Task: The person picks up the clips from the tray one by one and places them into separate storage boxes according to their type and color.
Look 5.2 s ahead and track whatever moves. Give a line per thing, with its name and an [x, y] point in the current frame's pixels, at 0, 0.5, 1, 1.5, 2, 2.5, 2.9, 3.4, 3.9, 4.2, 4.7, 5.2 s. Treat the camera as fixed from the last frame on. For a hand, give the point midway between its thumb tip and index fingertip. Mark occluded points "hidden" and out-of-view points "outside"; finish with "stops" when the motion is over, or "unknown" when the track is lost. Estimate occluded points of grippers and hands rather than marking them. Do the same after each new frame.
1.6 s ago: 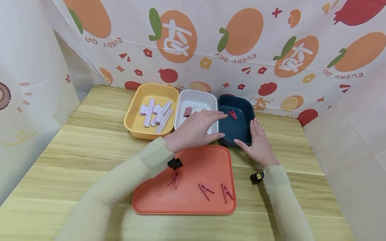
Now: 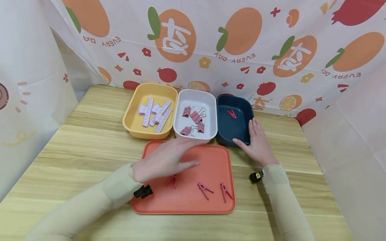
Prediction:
red clothespin: [173, 180] [173, 180] [173, 180] [174, 176] [177, 175] [174, 174] [178, 173] [180, 166] [182, 161] [186, 159] [193, 155] [197, 151]
left hand: [194, 154] [181, 163] [171, 170] [167, 179] [169, 177] [166, 177] [170, 175] [173, 170] [177, 165] [180, 163] [186, 159] [192, 154]

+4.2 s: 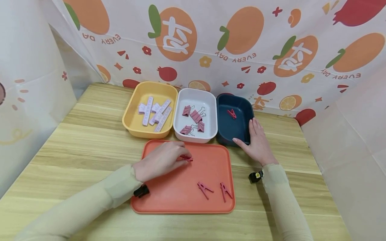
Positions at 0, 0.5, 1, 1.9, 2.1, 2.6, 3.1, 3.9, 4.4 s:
red clothespin: [186, 159] [193, 155] [198, 151] [212, 136] [214, 132] [216, 126] [223, 122] [233, 120] [234, 118]
left hand: [180, 162] [187, 159] [192, 154] [206, 139] [208, 135] [210, 128] [217, 123] [226, 122] [227, 116]

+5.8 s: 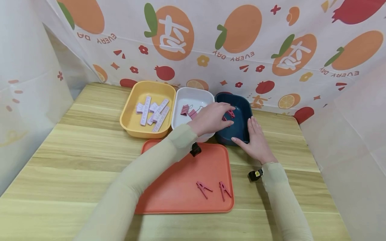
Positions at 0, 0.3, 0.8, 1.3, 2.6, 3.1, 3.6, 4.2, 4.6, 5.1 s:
left hand: [225, 116] [224, 118] [221, 124] [217, 130] [214, 155] [209, 165] [205, 176] [199, 191] [197, 194] [196, 194]

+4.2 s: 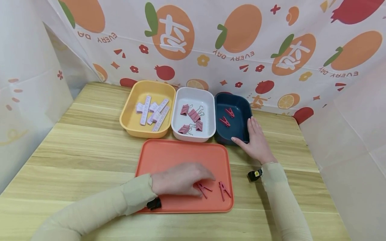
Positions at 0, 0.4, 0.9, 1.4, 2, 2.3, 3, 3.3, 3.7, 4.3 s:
red clothespin: [203, 189] [203, 189] [203, 190] [203, 188] [203, 188] [203, 188] [204, 186] [207, 178] [211, 169] [213, 161]
left hand: [199, 190] [197, 193] [196, 194] [197, 192] [197, 192] [196, 192] [197, 190] [199, 182] [203, 173] [206, 165]

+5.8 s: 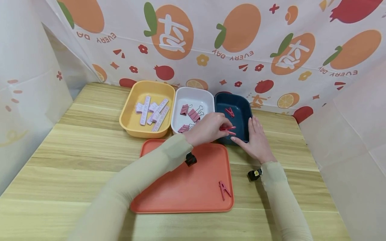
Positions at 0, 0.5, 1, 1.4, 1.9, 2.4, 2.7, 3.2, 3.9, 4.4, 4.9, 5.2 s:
left hand: [222, 132] [226, 128] [226, 121] [228, 121] [227, 123] [225, 128] [223, 133] [223, 142] [222, 161] [222, 177] [218, 192] [217, 197]

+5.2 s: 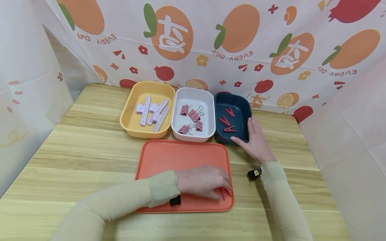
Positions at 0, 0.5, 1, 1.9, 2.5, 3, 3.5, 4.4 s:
red clothespin: [224, 191] [224, 192] [224, 193] [224, 192] [224, 191] [224, 186] [222, 177] [222, 160]
left hand: [217, 197] [214, 200] [214, 197] [215, 196] [216, 196] [216, 191] [216, 184] [216, 164]

